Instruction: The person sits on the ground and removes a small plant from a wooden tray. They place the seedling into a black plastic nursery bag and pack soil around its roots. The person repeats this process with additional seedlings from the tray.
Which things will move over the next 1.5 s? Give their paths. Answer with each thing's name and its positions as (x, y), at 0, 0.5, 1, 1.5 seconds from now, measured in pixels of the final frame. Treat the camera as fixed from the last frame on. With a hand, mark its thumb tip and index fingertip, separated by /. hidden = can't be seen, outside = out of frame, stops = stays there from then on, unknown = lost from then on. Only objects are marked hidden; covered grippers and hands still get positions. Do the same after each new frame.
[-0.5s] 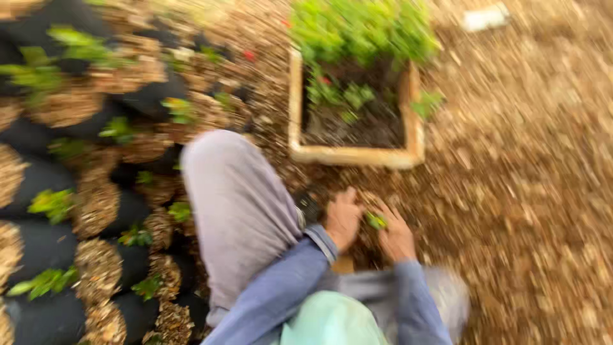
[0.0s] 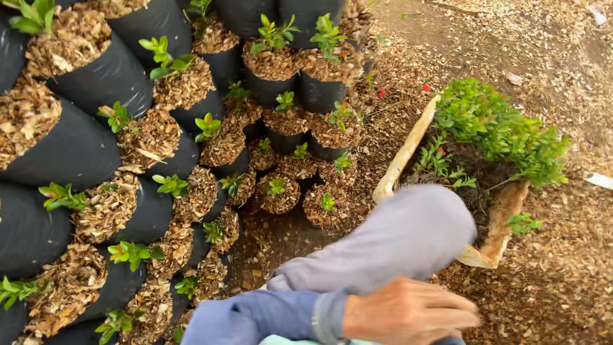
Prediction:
black nursery bag with seedling and mulch: (380, 267) (344, 223) (297, 167) (271, 165)
left hand: (450, 328)/(462, 316) (279, 183)/(258, 170) (294, 208)/(285, 197) (291, 204)/(287, 197)

